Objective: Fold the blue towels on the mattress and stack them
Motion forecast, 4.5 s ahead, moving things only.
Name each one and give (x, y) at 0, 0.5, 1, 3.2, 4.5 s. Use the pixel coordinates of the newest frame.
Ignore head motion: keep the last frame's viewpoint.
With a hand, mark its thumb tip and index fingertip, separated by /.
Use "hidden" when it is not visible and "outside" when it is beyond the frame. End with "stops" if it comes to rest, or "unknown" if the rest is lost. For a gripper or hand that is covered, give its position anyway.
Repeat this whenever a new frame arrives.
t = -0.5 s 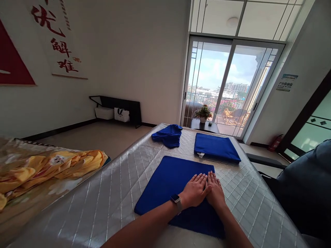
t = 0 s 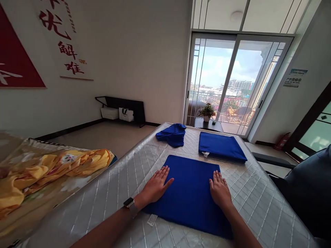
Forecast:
blue towel: (190, 189) (190, 189) (190, 189) (188, 186) (232, 193)
left hand: (175, 181)/(172, 169) (173, 181)/(169, 169) (173, 181)/(169, 169) (153, 217)/(154, 210) (183, 147)/(188, 144)
right hand: (211, 181)/(214, 172) (212, 182)/(215, 173) (212, 194)/(216, 184) (227, 225)/(221, 224) (284, 173)/(277, 163)

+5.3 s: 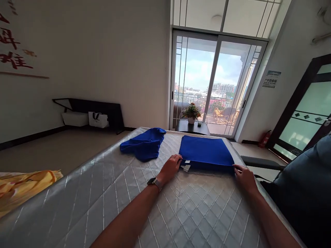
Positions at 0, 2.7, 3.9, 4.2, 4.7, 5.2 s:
blue towel: (206, 150) (179, 162) stops
blue towel: (145, 145) (134, 221) (128, 247) outside outside outside
right hand: (235, 165)/(232, 164) (160, 178)/(165, 182) (145, 164)/(150, 162) (152, 168)/(150, 164) (146, 169)/(145, 165) (76, 213)/(88, 219)

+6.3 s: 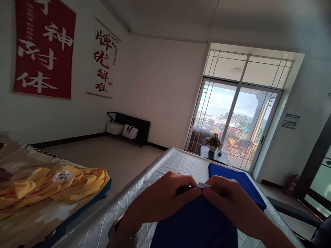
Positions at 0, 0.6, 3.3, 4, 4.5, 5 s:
blue towel: (195, 227) (196, 215) (216, 245) (221, 203) (210, 244) outside
left hand: (201, 191)/(196, 199) (202, 180)/(196, 191) (155, 167)/(147, 171) (153, 172)/(152, 168) (124, 247)/(133, 243) (124, 221)/(129, 218)
right hand: (201, 194)/(203, 201) (215, 204)/(228, 212) outside outside unknown

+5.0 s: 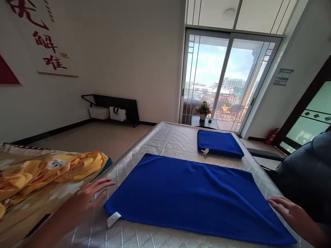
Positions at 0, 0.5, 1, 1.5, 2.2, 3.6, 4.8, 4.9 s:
left hand: (108, 189)/(117, 185) (147, 156)/(148, 155) (145, 155)/(147, 155) (146, 156)/(147, 154) (153, 159)/(154, 155) (158, 161)/(158, 154) (155, 160)/(154, 154) (155, 160)/(154, 154)
right hand: (270, 202)/(268, 204) (245, 171)/(243, 169) (247, 171)/(243, 168) (246, 172)/(243, 169) (233, 174)/(231, 168) (235, 173)/(236, 167) (244, 174)/(245, 169) (241, 173)/(242, 168)

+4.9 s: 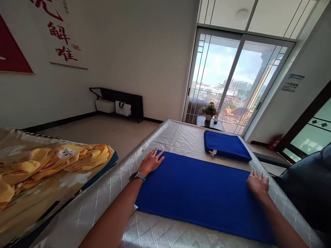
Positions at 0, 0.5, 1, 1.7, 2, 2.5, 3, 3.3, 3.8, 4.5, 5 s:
right hand: (249, 176)/(250, 172) (167, 165)/(170, 157) (194, 167)/(197, 160) (249, 178)/(250, 173) (249, 178)/(251, 173) (247, 177)/(249, 174) (185, 171)/(189, 162) (212, 172)/(215, 165) (249, 179)/(252, 174) (250, 179)/(253, 174) (252, 180)/(254, 174)

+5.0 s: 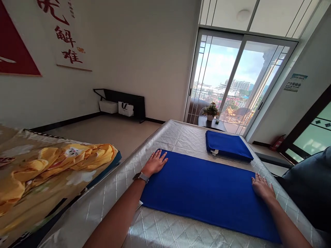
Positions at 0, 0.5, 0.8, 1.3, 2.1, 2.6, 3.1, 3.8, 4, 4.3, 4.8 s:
left hand: (168, 159)/(166, 153) (176, 165)/(175, 156) (177, 165)/(175, 156) (176, 164)/(175, 155) (177, 164)/(175, 154) (178, 166)/(177, 156) (178, 166)/(177, 156) unknown
right hand: (254, 179)/(255, 173) (182, 171)/(188, 163) (190, 173)/(196, 165) (246, 186)/(249, 179) (253, 187)/(257, 180) (181, 183)/(185, 171) (189, 189)/(193, 176) (264, 204)/(268, 195) (264, 203)/(269, 195) (266, 206)/(270, 197) (199, 171)/(201, 164)

